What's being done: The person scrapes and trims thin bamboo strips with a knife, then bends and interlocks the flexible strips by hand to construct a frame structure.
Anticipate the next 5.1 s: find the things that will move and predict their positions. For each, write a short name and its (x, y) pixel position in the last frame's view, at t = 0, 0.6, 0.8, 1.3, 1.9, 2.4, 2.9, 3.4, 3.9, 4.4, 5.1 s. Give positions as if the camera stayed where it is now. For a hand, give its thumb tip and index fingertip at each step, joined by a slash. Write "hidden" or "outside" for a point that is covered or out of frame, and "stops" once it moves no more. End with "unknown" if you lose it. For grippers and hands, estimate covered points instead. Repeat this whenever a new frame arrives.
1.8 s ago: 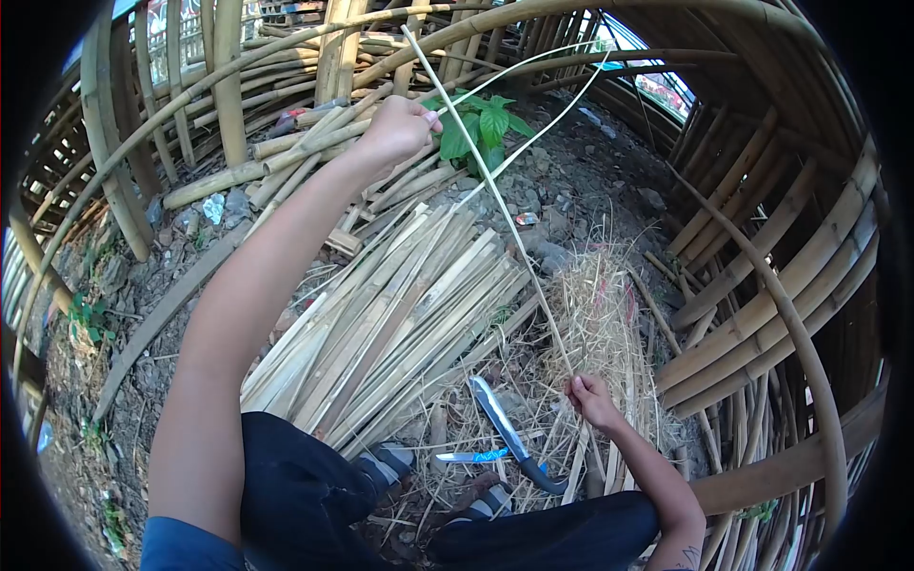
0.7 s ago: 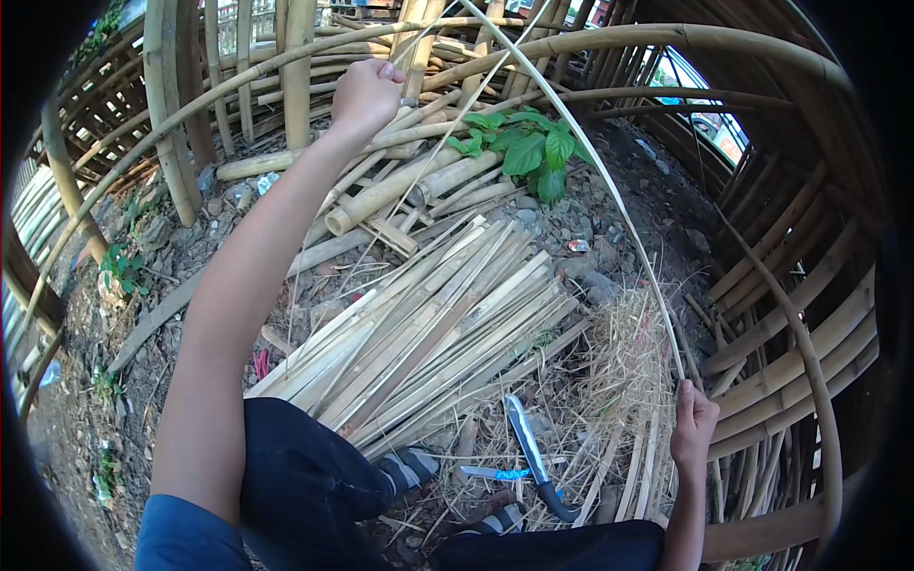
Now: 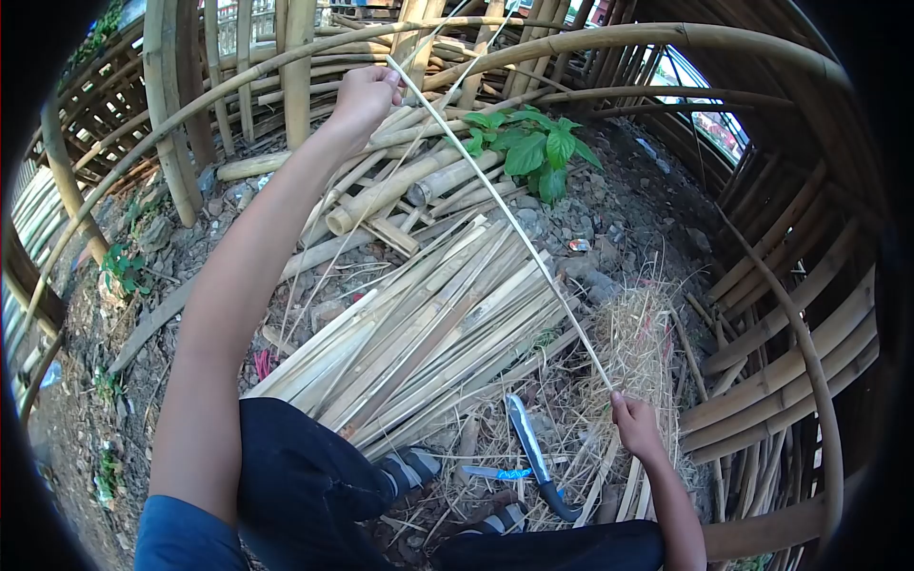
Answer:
V-shaped frame of two tied bamboo strips: (478, 57) (595, 66) (627, 42) (701, 114) (757, 197) (749, 177) (744, 184) (739, 197) (738, 192) stops
long thin bamboo strip: (511, 218) (562, 213) (588, 188) (705, 345) (657, 315) (655, 300) (653, 306) (642, 310) (636, 310) stops
left hand: (395, 70)/(404, 86) (493, 60)/(493, 82) (509, 10)/(522, 38) outside (631, 245)/(627, 264) (623, 218)/(619, 236) (621, 227)/(621, 242) (612, 232)/(619, 233) (614, 233)/(619, 237) (615, 233)/(617, 240) (615, 236)/(613, 245)
right hand: (617, 392)/(622, 420) (597, 358)/(598, 360) (616, 305)/(612, 303) (677, 312)/(684, 307) (658, 351)/(667, 344) (660, 348)/(664, 339) (655, 349)/(658, 341) (646, 353)/(647, 345) (639, 352)/(641, 347) stops

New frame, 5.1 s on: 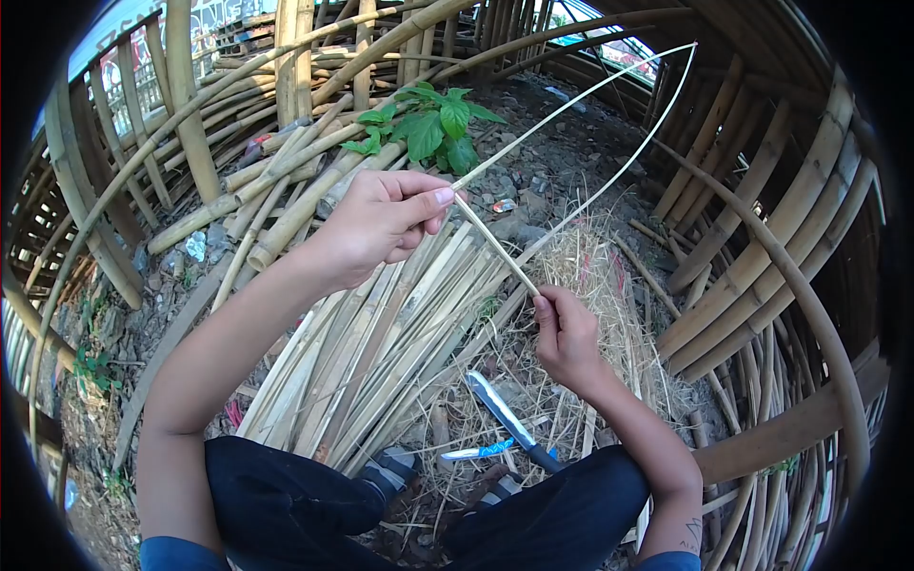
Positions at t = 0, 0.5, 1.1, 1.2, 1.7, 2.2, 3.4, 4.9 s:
V-shaped frame of two tied bamboo strips: (577, 100) (579, 99) (574, 98) (574, 100) (573, 102) (575, 107) (573, 103) (589, 116)
left hand: (448, 193)/(458, 202) (446, 194)/(461, 198) (444, 196)/(463, 203) (445, 196)/(463, 205) (442, 198)/(464, 206) (444, 202)/(460, 194) (460, 209)/(456, 198) (450, 210)/(465, 198)

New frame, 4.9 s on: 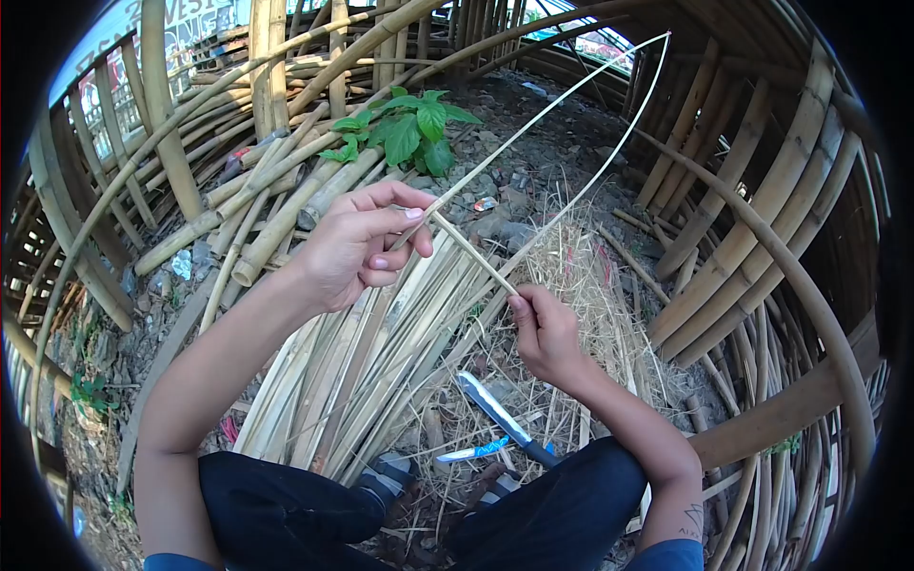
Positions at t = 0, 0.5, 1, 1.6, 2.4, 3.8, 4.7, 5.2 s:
V-shaped frame of two tied bamboo strips: (551, 106) (542, 109) (552, 123) (556, 126) (554, 121) hidden (201, 138) (206, 138)
long thin bamboo strip: (488, 267) (487, 269) (488, 271) (489, 274) (490, 275) (590, 292) (454, 236) (439, 276)
left hand: (416, 213)/(430, 200) (412, 212)/(430, 199) (421, 221)/(440, 209) (421, 220)/(441, 208) (426, 208)/(434, 213) (189, 110)/(193, 123) (137, 153)/(143, 158) (152, 154)/(157, 159)
right hand: (513, 302)/(516, 297) (513, 303)/(517, 298) (512, 302)/(516, 300) (512, 302)/(517, 298) (508, 305)/(518, 301) (562, 283)/(579, 283) (547, 278)/(557, 281) (518, 338)/(548, 329)

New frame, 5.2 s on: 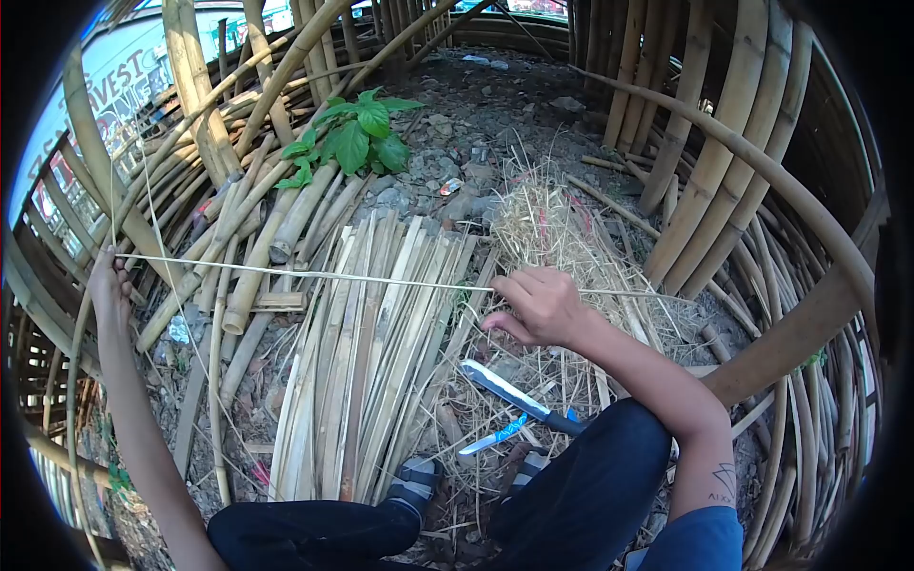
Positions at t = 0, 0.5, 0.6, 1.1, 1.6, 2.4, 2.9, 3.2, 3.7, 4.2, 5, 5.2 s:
V-shaped frame of two tied bamboo strips: (153, 214) (169, 223) (162, 213) (149, 213) (147, 213) (181, 172) (188, 156) (141, 179) (89, 146) hidden hidden hidden
long thin bamboo strip: (393, 281) (374, 406) (375, 386) (383, 404) (314, 233) (326, 225) (335, 199) (318, 238) (269, 168) (279, 50) hidden hidden
left hand: (109, 246)/(116, 249) (116, 255)/(121, 258) (112, 259)/(116, 263) (111, 267)/(120, 271) (114, 262)/(119, 266) (118, 234)/(128, 244) (125, 226)/(135, 235) (95, 225)/(103, 231) unknown
right hand: (483, 325)/(514, 307) (498, 373)/(544, 342) (502, 376)/(538, 342) (513, 368)/(563, 329) (550, 252)/(554, 254) (587, 242)/(588, 240) (606, 227)/(611, 212) (584, 225)/(600, 210) (539, 222)/(550, 190) (522, 70)/(528, 67) unknown

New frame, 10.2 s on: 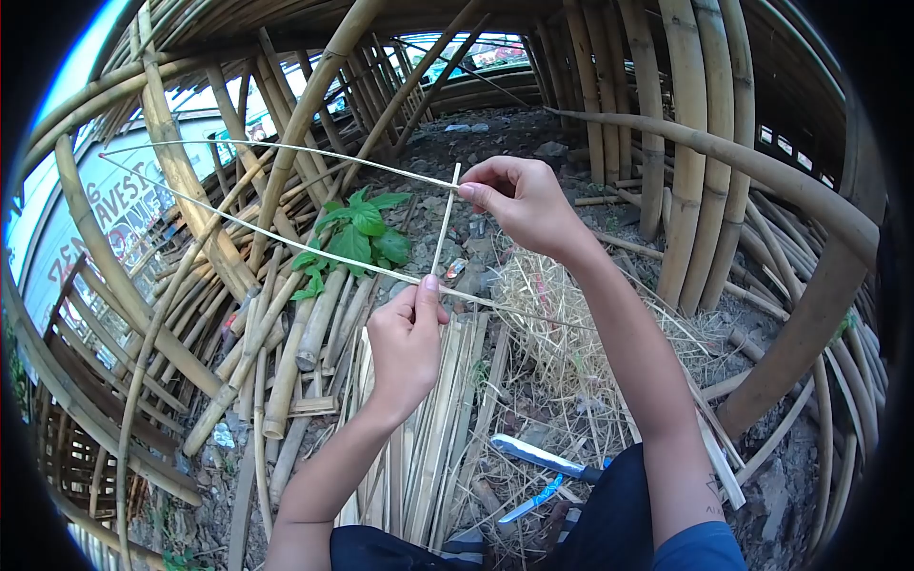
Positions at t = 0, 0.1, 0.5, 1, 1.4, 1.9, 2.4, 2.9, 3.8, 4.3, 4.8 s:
V-shaped frame of two tied bamboo strips: (293, 147) (288, 155) (272, 172) (312, 120) (346, 107) (365, 117) (361, 120) (378, 111) (409, 76) (435, 79) (455, 158)
long thin bamboo strip: (437, 257) (439, 258) (444, 265) (450, 271) (471, 295) (486, 310) (490, 318) (492, 320) (493, 325) (492, 320) (482, 322)
left hand: (429, 280)/(446, 316) (434, 281)/(449, 319) (440, 286)/(454, 317) (436, 289)/(448, 304) (450, 320)/(464, 335) (457, 360)/(470, 365) (463, 370)/(474, 362) (458, 374)/(474, 372) (470, 374)/(481, 369) (469, 373)/(476, 363) (460, 368)/(468, 360)
right hand: (467, 191)/(467, 189) (463, 194)/(463, 191) (452, 201)/(459, 213) (481, 175)/(485, 189) (519, 157)/(523, 173) (539, 157)/(540, 167) (546, 160)/(546, 171) (555, 156)/(553, 165) (558, 156)/(559, 167) (555, 159)/(553, 169) (561, 152)/(558, 163)

